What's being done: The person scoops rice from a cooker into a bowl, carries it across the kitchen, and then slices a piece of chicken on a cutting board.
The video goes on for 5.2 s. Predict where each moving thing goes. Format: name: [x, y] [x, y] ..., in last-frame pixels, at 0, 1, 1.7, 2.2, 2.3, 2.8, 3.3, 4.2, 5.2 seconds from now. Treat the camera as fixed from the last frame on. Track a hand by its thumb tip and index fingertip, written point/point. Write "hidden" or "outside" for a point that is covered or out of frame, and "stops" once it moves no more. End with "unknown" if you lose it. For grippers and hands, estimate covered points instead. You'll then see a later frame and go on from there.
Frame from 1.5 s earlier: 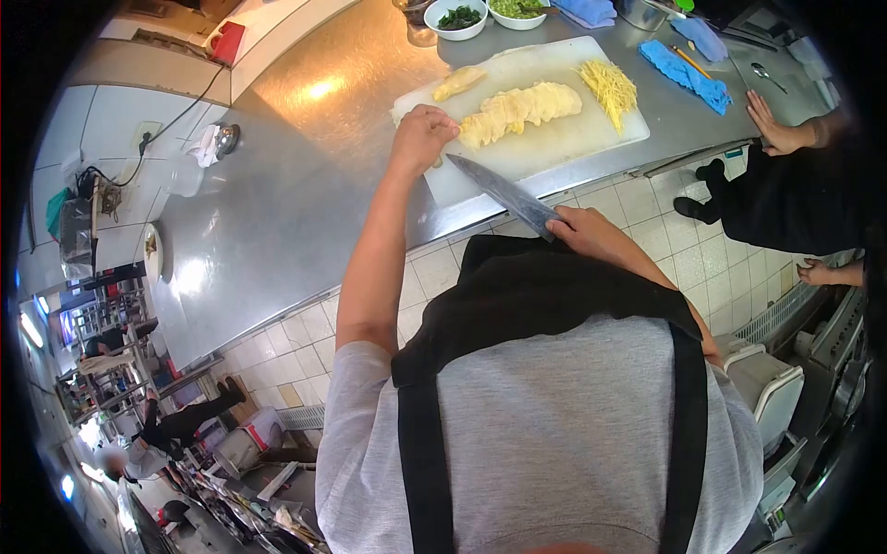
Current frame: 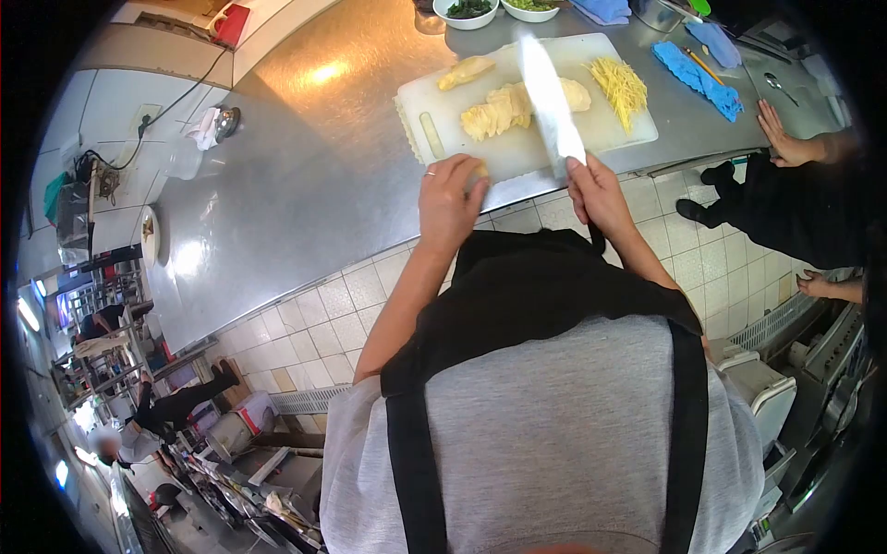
large chef's knife: [554, 118] [507, 165] [494, 156] [489, 152] [489, 152] [483, 149] [486, 153] [491, 164] [517, 197]
small piece of peeled ginger: [481, 170] [466, 158] stops
right hand: [573, 161]/[566, 174] [538, 196]/[548, 204] [527, 185]/[538, 194] [520, 180]/[531, 189] [518, 179]/[530, 188] [514, 174]/[528, 185] [519, 180]/[531, 189] [527, 192]/[537, 198] [550, 225]/[559, 230]

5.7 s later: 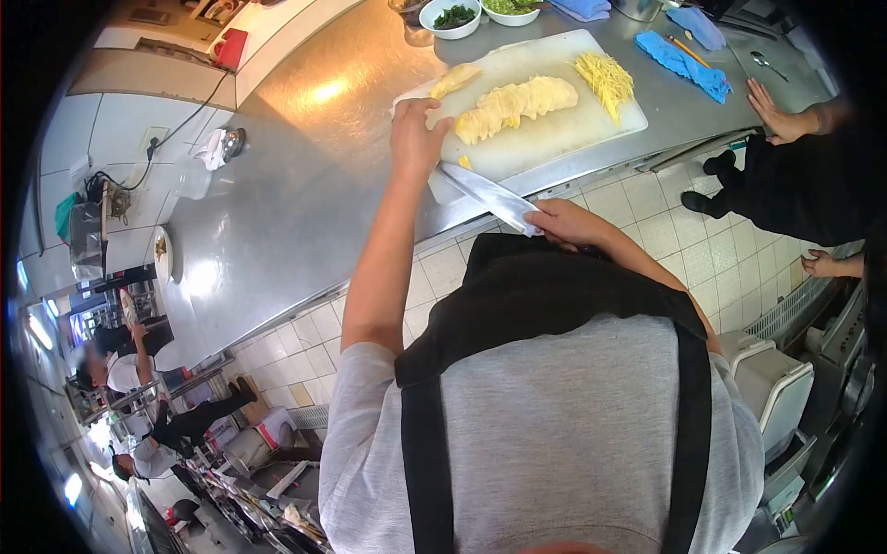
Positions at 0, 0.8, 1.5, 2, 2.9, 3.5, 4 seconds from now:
large chef's knife: [502, 201] [489, 156] [480, 154] [485, 161] [510, 186] [522, 187] [519, 185]
left hand: [450, 124]/[438, 112] [465, 173]/[464, 170] [464, 174]/[464, 170] [465, 174]/[466, 170] [443, 158]/[438, 144] [437, 141]/[427, 135] [457, 134]/[452, 129]
right hand: [530, 216]/[539, 228] [523, 183]/[534, 189] [515, 180]/[528, 186] [518, 185]/[531, 194] [544, 213]/[555, 217] [559, 210]/[568, 214] [553, 208]/[562, 214]

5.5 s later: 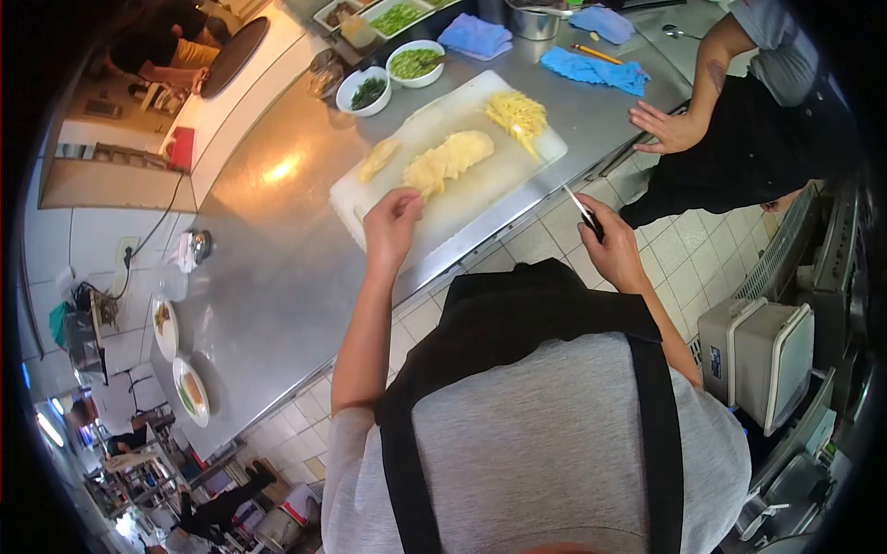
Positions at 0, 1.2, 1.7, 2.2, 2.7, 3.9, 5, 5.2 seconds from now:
large chef's knife: [578, 205] [559, 133] [570, 133] [571, 87] [584, 95] [584, 95] [566, 84] [575, 97]
pile of julienned ginger: [517, 116] [525, 111] [525, 112] [537, 103] stops
left hand: [415, 199]/[414, 196] [518, 143]/[500, 127] [515, 137]/[502, 117] [504, 167]/[501, 147] [466, 217]/[459, 201] [463, 249]/[458, 236] [500, 181]/[490, 164] [524, 152]/[507, 136]
right hand: [584, 227]/[578, 196] [600, 171]/[593, 146] [603, 163]/[597, 138] [601, 114]/[587, 98] [535, 103]/[534, 100] [542, 97]/[534, 95] [610, 112]/[595, 94] [630, 110]/[608, 91]

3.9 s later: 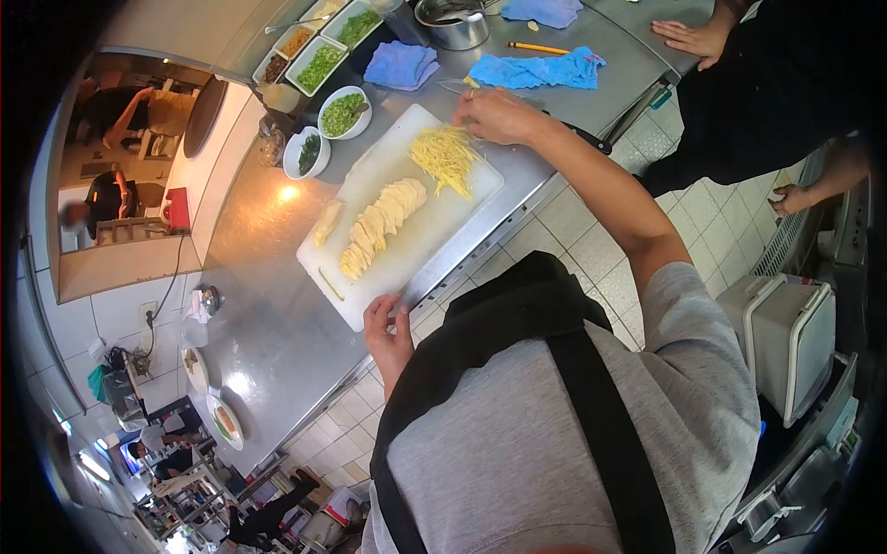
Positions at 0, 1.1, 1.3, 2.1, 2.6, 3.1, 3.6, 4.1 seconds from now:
large chef's knife: [524, 105] [499, 98] [510, 112] [523, 95] [549, 98] [560, 136] [523, 125] [533, 123]
pile of julienned ginger: [443, 155] [443, 155] [443, 155] [446, 155] [447, 155] [427, 167] [435, 150] [440, 161]
left hand: [403, 309]/[397, 298] [423, 240]/[411, 225] [444, 205]/[423, 191] [456, 138]/[458, 131] [445, 153]/[442, 140] [490, 157]/[487, 154] [450, 156]/[444, 154] [427, 155]/[421, 155]
right hand: [467, 126]/[458, 126] [552, 122]/[531, 104] [574, 115]/[545, 97] [587, 86]/[560, 78] [604, 93]/[582, 86] [607, 112]/[585, 111] [577, 105]/[552, 103] [593, 107]/[568, 100]

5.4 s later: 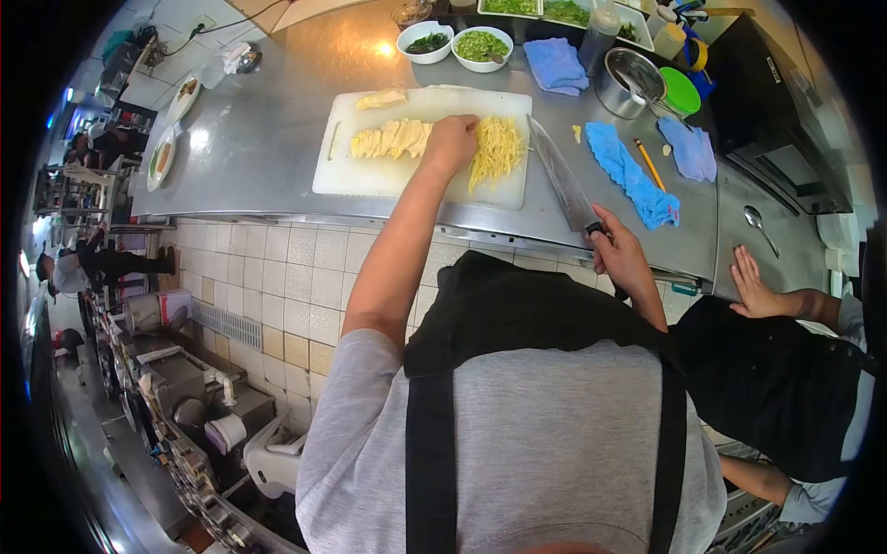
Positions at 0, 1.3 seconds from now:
left hand: [468, 132]/[474, 124] [427, 145]/[428, 143]
right hand: [594, 237]/[592, 208] [592, 217]/[591, 187]

